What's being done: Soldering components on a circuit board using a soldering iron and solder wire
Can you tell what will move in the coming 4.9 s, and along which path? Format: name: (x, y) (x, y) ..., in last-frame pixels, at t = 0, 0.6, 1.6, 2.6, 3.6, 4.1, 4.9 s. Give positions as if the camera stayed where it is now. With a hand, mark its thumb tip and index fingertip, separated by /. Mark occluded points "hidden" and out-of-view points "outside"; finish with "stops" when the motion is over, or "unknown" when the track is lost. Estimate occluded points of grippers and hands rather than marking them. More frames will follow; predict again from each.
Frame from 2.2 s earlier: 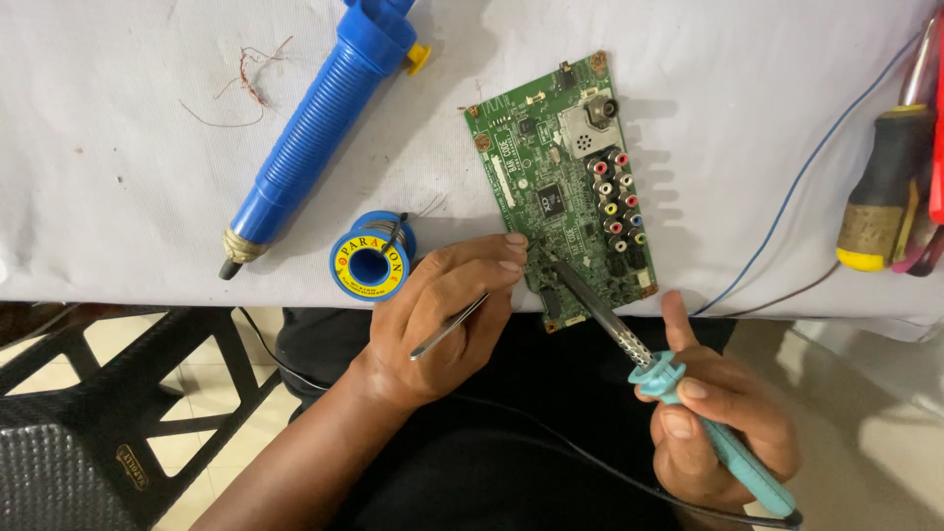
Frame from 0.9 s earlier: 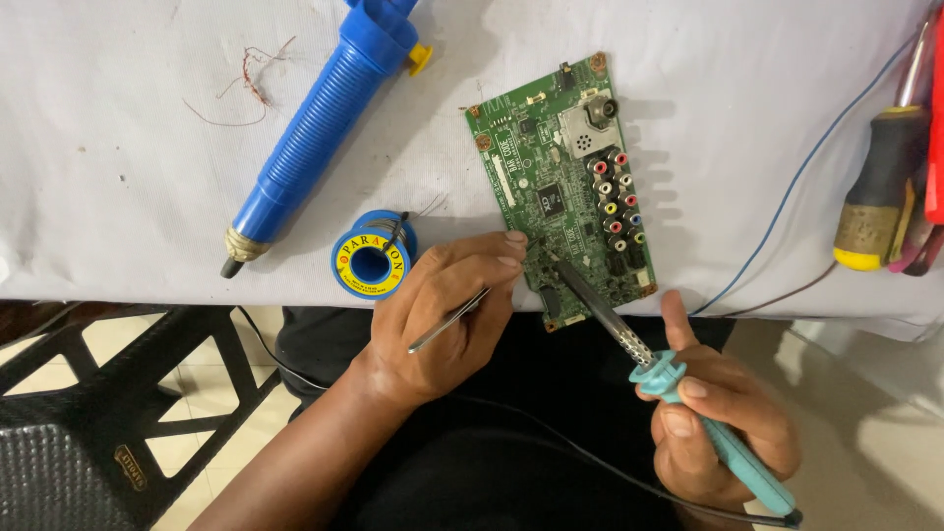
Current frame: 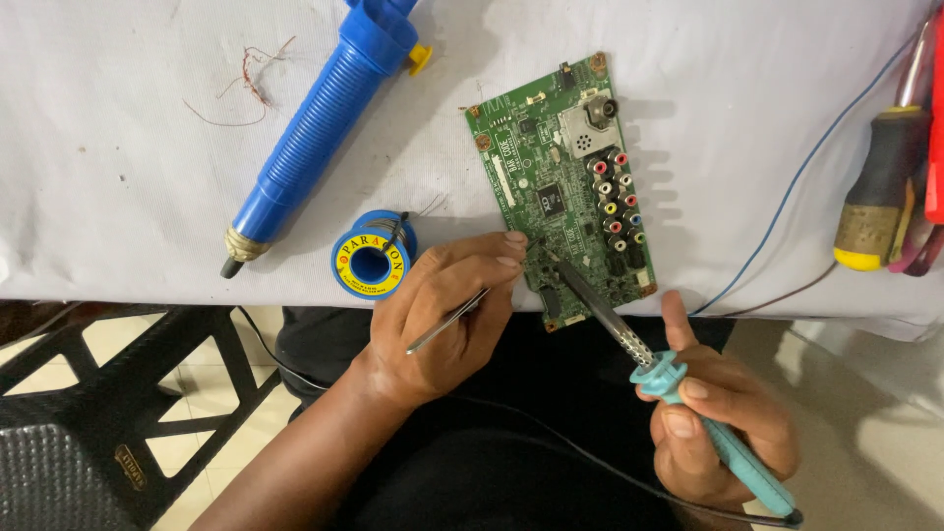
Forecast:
teal-handled soldering iron: (658, 375) (657, 374) (658, 375) (695, 428) outside (695, 516) (740, 493)
metal tweezers: (453, 317) (456, 318) (456, 318) (459, 319) (457, 325) (277, 292) (313, 316)
left hand: (509, 276)/(506, 266) (510, 276)/(507, 266) (509, 279)/(511, 267) (512, 281)/(513, 273) (503, 328)/(502, 307) (294, 347)/(266, 272) (402, 320)/(345, 261)
right hand: (690, 415)/(692, 395) (687, 412)/(691, 395) (686, 414)/(688, 395) (729, 467)/(730, 446) outside outside/(727, 521) (791, 498)/outside

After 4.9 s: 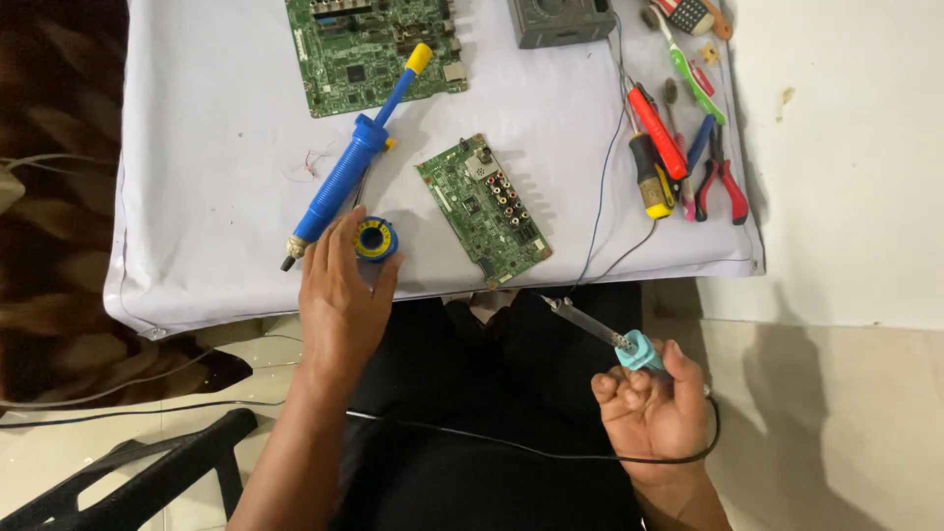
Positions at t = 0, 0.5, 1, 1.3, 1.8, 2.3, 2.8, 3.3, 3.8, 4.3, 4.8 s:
teal-handled soldering iron: (637, 351) (620, 350) (615, 367) (606, 370) (603, 374) (599, 374) (592, 377) (587, 383) (578, 388) (611, 379) (610, 379)
left hand: (393, 253)/(361, 213) (486, 353)/(473, 331) (493, 372)/(515, 358) (446, 327)/(436, 294) (442, 329)/(429, 314) (426, 324)/(411, 302) (407, 323)/(415, 280) (405, 325)/(410, 283) (394, 309)/(400, 269) (454, 320)/(422, 330) (439, 290)/(422, 256)
right hand: (670, 345)/(653, 374) (653, 374)/(645, 348) (647, 370)/(638, 388) (640, 376)/(628, 387) (635, 390)/(630, 373) (629, 401)/(630, 380) (617, 411)/(626, 376) (599, 414)/(619, 396) (584, 418)/(600, 417) (631, 416)/(643, 385) (629, 410)/(644, 385)

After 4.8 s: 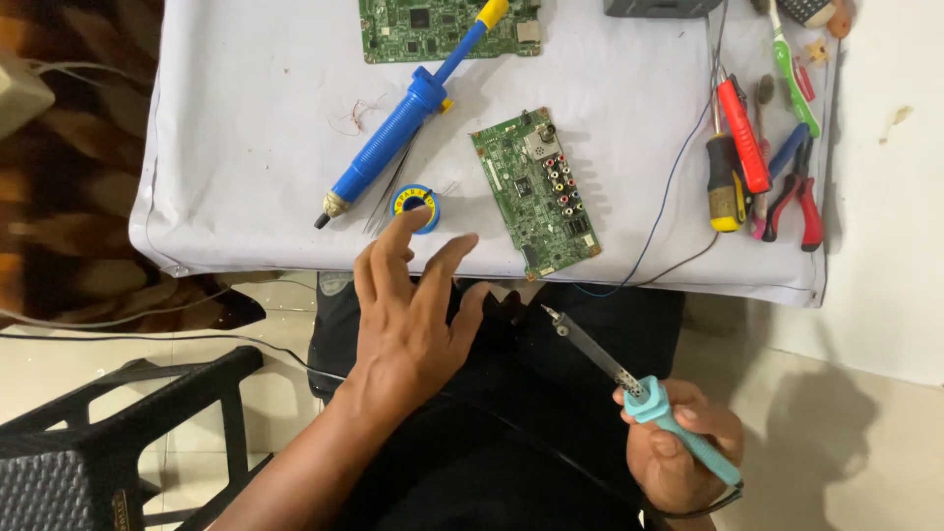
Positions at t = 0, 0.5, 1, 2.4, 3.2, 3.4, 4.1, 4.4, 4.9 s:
teal-handled soldering iron: (646, 400) (639, 400) (651, 385) (680, 295) (659, 262) (643, 268) (627, 267) (616, 270) (617, 272)
blue and yellow solder wire spool: (416, 208) (416, 208) (416, 208) (475, 258) (470, 213) stops
left hand: (481, 279)/(469, 240) (471, 277)/(455, 249) (429, 243)/(398, 202) (507, 267)/(497, 221) (497, 211)/(481, 165) (494, 216)/(485, 168) (496, 206)/(485, 168) stops
right hand: (662, 436)/(683, 414) (650, 434)/(677, 419) (676, 436)/(682, 398) (643, 339)/(676, 328) (688, 292)/(689, 269) (668, 287)/(675, 275) (638, 286)/(662, 258) (630, 289)/(637, 273) (633, 288)/(635, 274)

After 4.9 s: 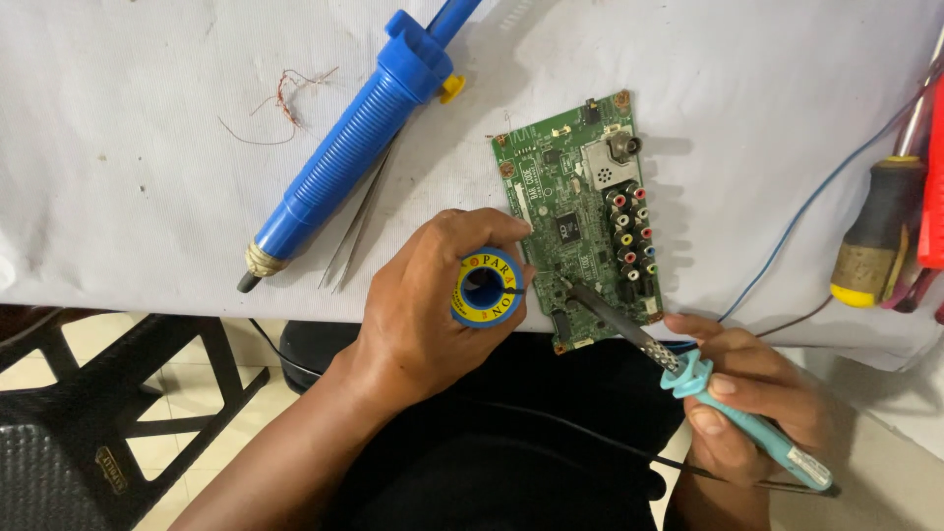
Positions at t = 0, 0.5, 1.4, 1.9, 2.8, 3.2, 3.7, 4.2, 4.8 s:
teal-handled soldering iron: (687, 375) (687, 375) (694, 378) (689, 374) (688, 374) (687, 373) (694, 378) (678, 463) (747, 491)
left hand: (518, 280)/(517, 228) (522, 279)/(520, 232) (527, 275)/(506, 227) (523, 277)/(518, 234) (524, 277)/(522, 237) (526, 278)/(517, 232) (531, 270)/(515, 230) (516, 267)/(481, 223) (523, 283)/(491, 234)
right hand: (707, 407)/(717, 391) (707, 409)/(721, 393) (718, 418)/(729, 396) (710, 414)/(723, 390) (710, 408)/(722, 391) (708, 410)/(721, 390) (721, 417)/(729, 396) (715, 512)/(716, 481) (737, 525)/(790, 527)

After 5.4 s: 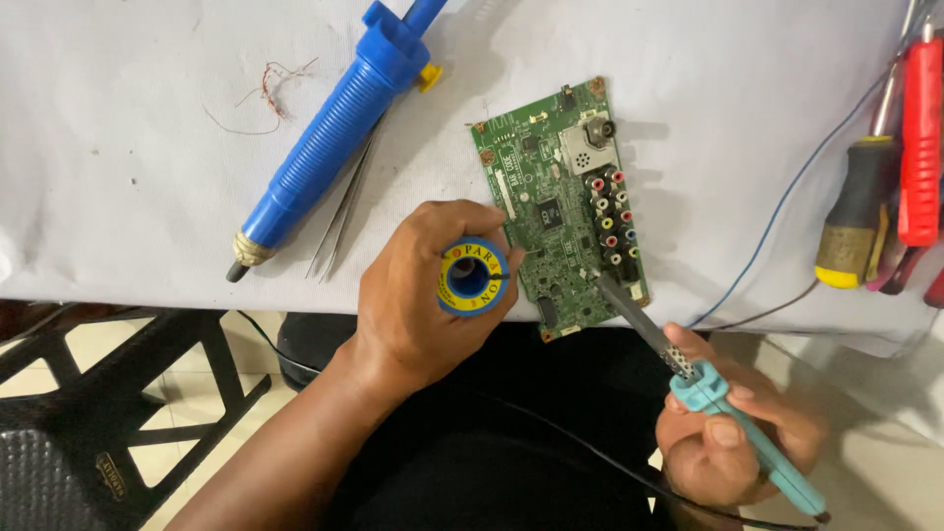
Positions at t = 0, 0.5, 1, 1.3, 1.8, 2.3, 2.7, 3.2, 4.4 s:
teal-handled soldering iron: (698, 386) (688, 374) (673, 289) (652, 316) (782, 282) (744, 283) (733, 282) (688, 375) (709, 346)
blue and yellow solder wire spool: (470, 276) (458, 262) (408, 252) (380, 286) (433, 378) (437, 389) (480, 396) (544, 446) (521, 206)
small green circuit board with RCA jacks: (561, 209) (561, 209) (562, 206) (549, 251) (576, 246) (585, 261) (576, 253) (567, 246) (567, 246)
left hand: (518, 260)/(493, 219) (511, 249)/(461, 194) (484, 237)/(411, 196) (463, 268)/(386, 236) (501, 387)/(466, 333) (492, 401)/(474, 352) (538, 420)/(526, 365) (573, 478)/(577, 388) (520, 234)/(528, 153)
right hand: (725, 380)/(727, 414) (715, 400)/(723, 384) (535, 340)/(635, 327) (586, 372)/(622, 367) (694, 308)/(734, 313) (663, 365)/(706, 336) (672, 364)/(701, 339) (601, 415)/(694, 448) (742, 433)/(719, 391)

